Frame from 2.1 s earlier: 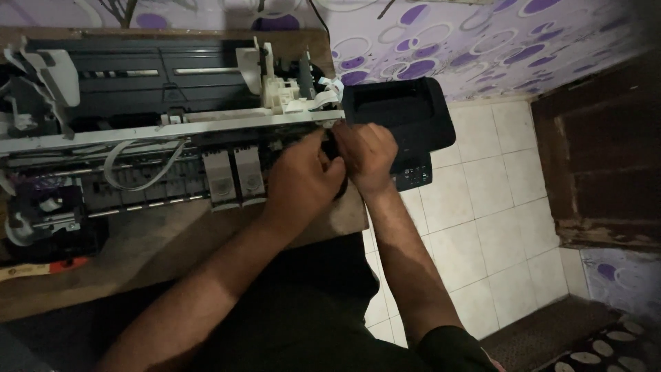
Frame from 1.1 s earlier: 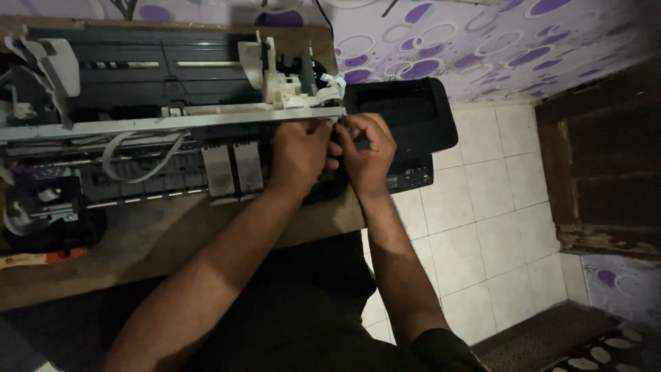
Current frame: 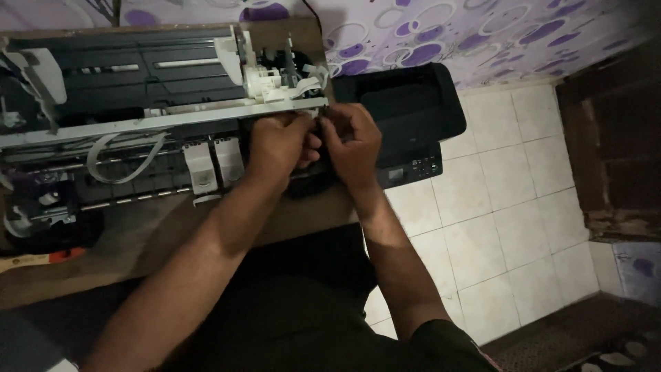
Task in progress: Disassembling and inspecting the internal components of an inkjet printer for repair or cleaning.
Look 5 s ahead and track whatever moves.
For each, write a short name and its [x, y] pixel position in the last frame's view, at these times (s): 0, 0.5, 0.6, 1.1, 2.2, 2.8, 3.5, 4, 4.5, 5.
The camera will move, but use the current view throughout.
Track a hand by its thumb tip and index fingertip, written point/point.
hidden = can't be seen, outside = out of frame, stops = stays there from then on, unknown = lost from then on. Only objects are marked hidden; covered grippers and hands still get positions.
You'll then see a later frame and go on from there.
left hand: [309, 120]/[316, 129] [307, 119]/[313, 127] [307, 119]/[313, 126] [311, 119]/[317, 129] [312, 113]/[318, 127] [309, 116]/[315, 128] [310, 112]/[317, 121] [309, 114]/[313, 119] [313, 122]/[315, 120] [318, 137]/[321, 119]

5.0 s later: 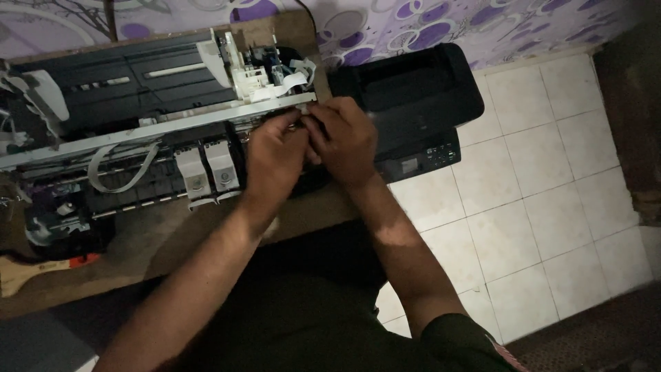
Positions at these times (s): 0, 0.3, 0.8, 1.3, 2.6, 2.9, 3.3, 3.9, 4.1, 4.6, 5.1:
small white plastic slotted bracket: [304, 110] [307, 114] [320, 144] [281, 170] [183, 205] [184, 204] [187, 205] [184, 201] [181, 204] [165, 211] [156, 224]
left hand: [306, 135]/[311, 115] [300, 138]/[306, 116] [319, 169]/[310, 151] [276, 195]/[270, 178] [143, 207]/[178, 188] [138, 214]/[169, 190] [152, 218]/[161, 205] [157, 216]/[158, 209] [159, 216]/[160, 206] [163, 216]/[152, 203] [157, 214]/[148, 206]
right hand: [305, 114]/[309, 106] [306, 119]/[313, 112] [326, 154]/[326, 144] [306, 175]/[298, 168] [194, 215]/[194, 184] [203, 210]/[198, 179] [206, 211]/[204, 174] [202, 209]/[211, 164] [199, 210]/[202, 175] [178, 213]/[178, 196] [163, 220]/[164, 214]

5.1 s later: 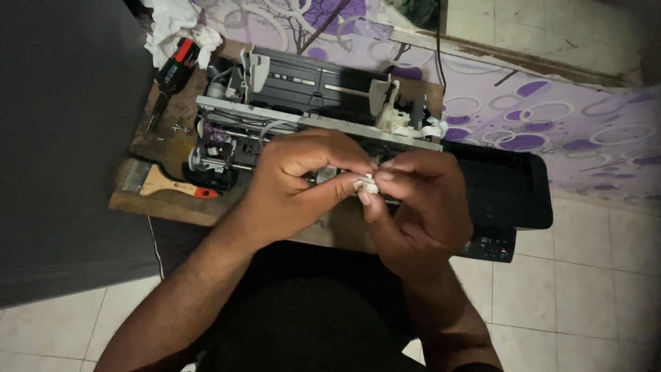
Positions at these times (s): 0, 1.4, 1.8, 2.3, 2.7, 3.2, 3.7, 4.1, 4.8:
small white plastic slotted bracket: [367, 185] [370, 182] [371, 188] [372, 187] [372, 187] [370, 186] [369, 180] [372, 171] [363, 200]
left hand: [370, 179]/[374, 171] [362, 195]/[366, 178] [350, 196]/[369, 179] [351, 184]/[370, 183] [351, 183]/[371, 182] [350, 179]/[369, 177] [356, 192]/[371, 172] [362, 191]/[370, 167] [358, 205]/[367, 194]
right hand: [366, 185]/[380, 181] [358, 191]/[380, 169] [354, 195]/[393, 185] [354, 194]/[392, 184] [355, 193]/[391, 182] [353, 193]/[389, 182] [367, 186]/[386, 174] [373, 178]/[389, 164] [360, 206]/[372, 192]

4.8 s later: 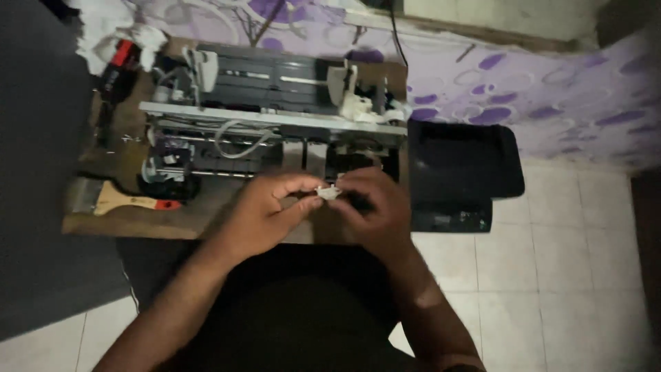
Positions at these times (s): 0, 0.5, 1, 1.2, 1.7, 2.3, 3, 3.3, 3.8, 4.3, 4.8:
small white plastic slotted bracket: [328, 192] [372, 185] [393, 145] [393, 150] [393, 143] [395, 148] [394, 146] stops
left hand: [322, 199]/[331, 185] [368, 194]/[373, 178] [375, 138]/[388, 119] [379, 154]/[390, 125] [379, 146]/[391, 104] [390, 141]/[385, 140] [393, 136]/[386, 142] [372, 142]/[378, 129] [321, 135]/[326, 118] [313, 134]/[319, 118] [311, 134]/[318, 120]
right hand: [326, 198]/[337, 182] [377, 189]/[383, 184] [397, 153]/[402, 147] [399, 155]/[403, 149] [400, 147]/[405, 145] [402, 151]/[402, 147] [392, 153]/[389, 153] [394, 146]/[392, 150] [395, 140]/[392, 147] stops

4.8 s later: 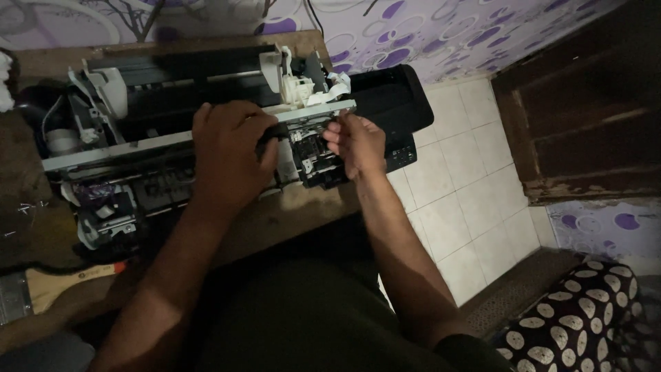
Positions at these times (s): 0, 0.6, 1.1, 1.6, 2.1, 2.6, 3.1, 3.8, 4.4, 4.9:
left hand: [272, 135]/[275, 120] [274, 138]/[275, 121] [274, 140]/[273, 123] [274, 139]/[274, 124] [275, 140]/[274, 124] [275, 135]/[277, 122] [273, 140]/[277, 123] [240, 187]/[241, 170] [245, 187]/[248, 179] [244, 192]/[245, 181]
right hand: [341, 112]/[339, 119] [340, 111]/[335, 121] [342, 109]/[334, 119] [342, 109]/[334, 118] [346, 111]/[335, 119] [348, 129]/[344, 116] [347, 132]/[343, 118] [339, 135]/[338, 121] [343, 125]/[341, 121] [345, 141]/[344, 139]

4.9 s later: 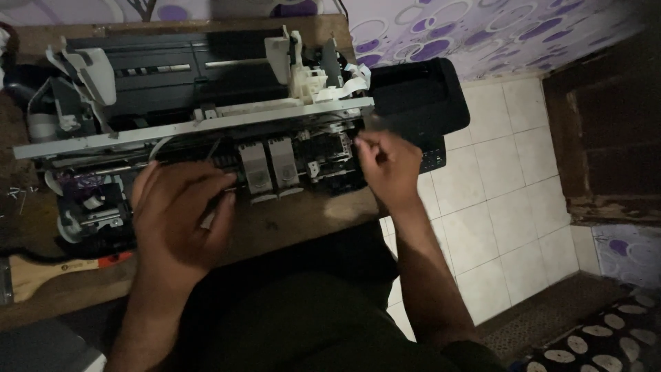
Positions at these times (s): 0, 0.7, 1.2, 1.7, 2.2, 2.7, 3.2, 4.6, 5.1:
left hand: [229, 196]/[229, 184] [206, 201]/[209, 190] [199, 201]/[202, 192] [120, 220]/[117, 210] [132, 219]/[128, 210] [128, 217]/[125, 209] [137, 222]/[131, 211] [15, 262]/outside unknown
right hand: [356, 143]/[355, 141] [357, 150]/[360, 155] [345, 133]/[342, 126] [358, 123]/[357, 127] [361, 136]/[354, 134] [365, 124]/[366, 115] [361, 117]/[362, 113] [374, 156]/[376, 144] [363, 152]/[366, 140]

